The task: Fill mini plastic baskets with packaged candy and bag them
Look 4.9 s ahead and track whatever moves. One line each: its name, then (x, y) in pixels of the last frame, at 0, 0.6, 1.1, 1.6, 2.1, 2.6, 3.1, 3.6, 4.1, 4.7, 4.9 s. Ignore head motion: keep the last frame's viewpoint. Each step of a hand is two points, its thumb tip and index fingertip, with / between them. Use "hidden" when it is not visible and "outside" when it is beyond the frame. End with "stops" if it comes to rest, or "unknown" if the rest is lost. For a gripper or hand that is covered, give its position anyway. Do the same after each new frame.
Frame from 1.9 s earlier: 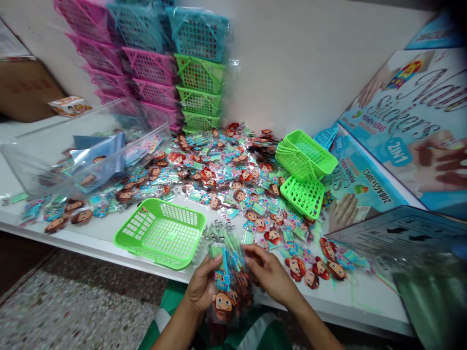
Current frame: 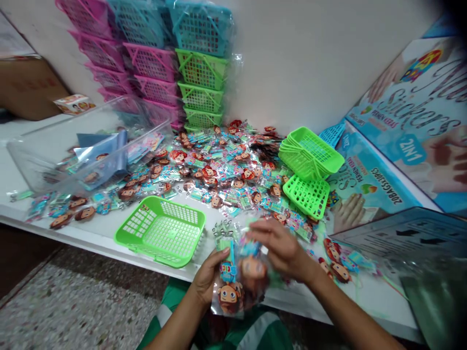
bunch of cartoon candy packets: (232, 275) (232, 282) (235, 283) (238, 288) (230, 287) (232, 281) (225, 288) (232, 277) (226, 282) stops
right hand: (263, 242)/(246, 233) (262, 214)/(264, 205) (253, 259)/(238, 251) (257, 262)/(242, 250) (288, 227)/(281, 223) (254, 249)/(249, 244) (229, 226)/(218, 225) (247, 238)/(241, 240) (247, 213)/(240, 202) (251, 216)/(247, 210) (261, 223)/(253, 219)

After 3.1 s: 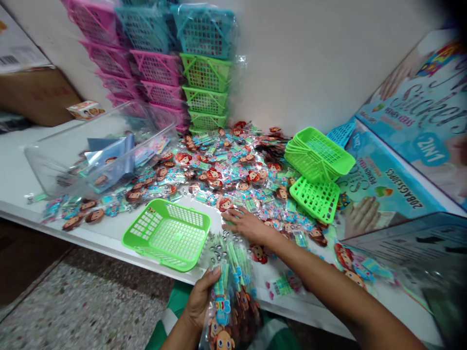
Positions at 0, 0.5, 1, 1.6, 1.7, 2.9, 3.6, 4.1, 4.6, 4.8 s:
bunch of cartoon candy packets: (231, 295) (238, 284) (233, 288) (234, 290) (232, 289) (235, 288) (237, 304) (234, 344) outside outside
left hand: (224, 268)/(230, 257) (228, 253)/(241, 245) (225, 258)/(233, 250) (225, 264)/(232, 253) (222, 262)/(231, 252) (227, 261)/(233, 251) unknown
right hand: (235, 230)/(224, 229) (255, 243)/(248, 244) (253, 216)/(246, 205) (257, 220)/(253, 213) (269, 227)/(260, 223) (263, 205)/(255, 199) (249, 308)/(232, 300) (251, 284)/(243, 254) (243, 307)/(241, 262) (250, 277)/(226, 270)

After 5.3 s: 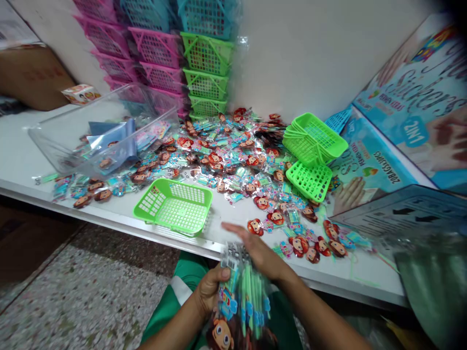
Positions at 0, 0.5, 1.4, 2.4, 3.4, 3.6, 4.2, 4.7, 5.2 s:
green mini plastic basket: (174, 206) (174, 206) (174, 206) (193, 209) (193, 209) (193, 209) (193, 209) (180, 207) (173, 203)
bunch of cartoon candy packets: (242, 299) (231, 295) (244, 256) (183, 212) (179, 214) (177, 215) (181, 215) (171, 205) (171, 205)
left hand: (230, 273)/(248, 257) (233, 266)/(238, 254) (185, 236)/(178, 219) (154, 218)/(153, 203) (155, 217)/(153, 202) (155, 217)/(153, 203) (154, 218)/(153, 202) (143, 218)/(139, 204) (134, 208)/(127, 198)
right hand: (251, 231)/(232, 222) (242, 270)/(247, 249) (238, 249)/(237, 227) (190, 210)/(170, 198) (180, 219)/(170, 203) (182, 220)/(170, 202) (178, 226)/(171, 207) (206, 188)/(202, 183) (230, 194)/(227, 192)

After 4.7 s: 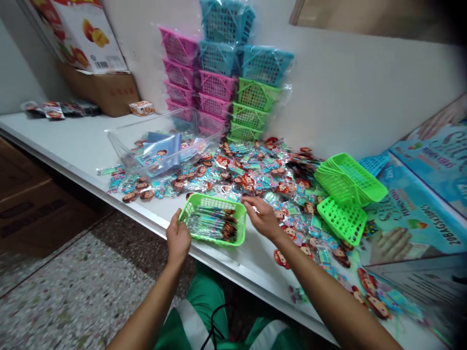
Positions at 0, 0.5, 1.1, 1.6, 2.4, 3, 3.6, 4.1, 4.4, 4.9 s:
bunch of cartoon candy packets: hidden hidden (259, 257) (258, 271) (261, 274) (255, 262) (259, 262) (255, 262) (256, 261) (260, 267)
left hand: (183, 223)/(180, 209) (178, 212)/(172, 202) (256, 237)/(251, 236) (258, 248)/(257, 249) (253, 244)/(262, 250) (258, 243)/(258, 245) (258, 238)/(259, 241) (260, 244)/(256, 243) (260, 241)/(257, 241) (255, 240)/(256, 241)
right hand: (246, 207)/(240, 201) (259, 216)/(255, 214) (275, 238)/(269, 245) (277, 218)/(274, 217) (270, 202)/(279, 201) (267, 214)/(268, 220) (273, 226)/(273, 234) (276, 204)/(282, 203) (281, 210)/(281, 212) (280, 227)/(271, 222)

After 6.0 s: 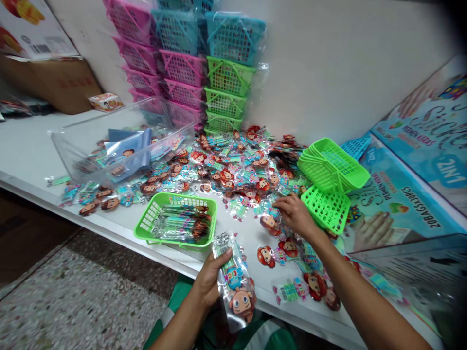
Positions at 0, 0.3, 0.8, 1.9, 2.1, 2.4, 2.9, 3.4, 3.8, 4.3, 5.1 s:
bunch of cartoon candy packets: (235, 282) (243, 279) (237, 284) (239, 282) (239, 284) (240, 283) (238, 266) (240, 264) (238, 275) (236, 286) (240, 294)
red-haired cartoon candy packet: hidden hidden hidden (277, 207) (281, 215) (281, 235) hidden hidden hidden hidden hidden
left hand: (234, 251)/(237, 248) (231, 242)/(244, 246) (234, 249)/(239, 248) (235, 249)/(237, 246) (236, 249)/(237, 247) (237, 250)/(238, 249) (240, 254)/(243, 247) (242, 253)/(246, 248) (239, 252)/(242, 251) (235, 258)/(237, 258) (237, 259)/(239, 259)
right hand: (279, 211)/(270, 208) (246, 271)/(232, 265) (272, 212)/(274, 210) (284, 192)/(282, 199) (281, 202)/(281, 210) (265, 201)/(268, 204) (209, 179)/(214, 156) (262, 190)/(249, 181) (272, 205)/(262, 193) (257, 194)/(258, 193) (271, 188)/(277, 195)

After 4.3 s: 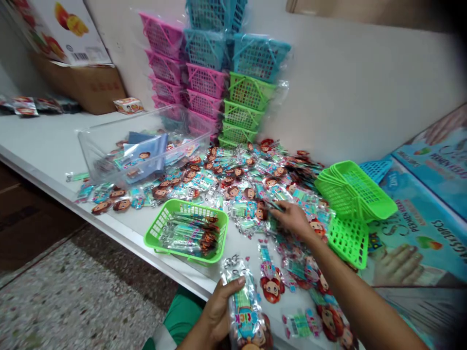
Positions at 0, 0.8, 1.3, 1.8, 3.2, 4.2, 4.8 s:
bunch of cartoon candy packets: (245, 311) (250, 321) (245, 319) (248, 320) (252, 312) (249, 310) (252, 312)
left hand: (245, 278)/(247, 278) (248, 280)/(250, 280) (245, 283)/(246, 279) (247, 279)/(250, 281) (252, 278)/(255, 271) (249, 273)/(253, 261) (254, 278)/(255, 262)
right hand: (270, 209)/(271, 207) (287, 206)/(292, 213) (248, 197)/(246, 197) (292, 194)/(294, 200) (259, 193)/(264, 188) (246, 202)/(250, 198) (245, 193)/(255, 187)

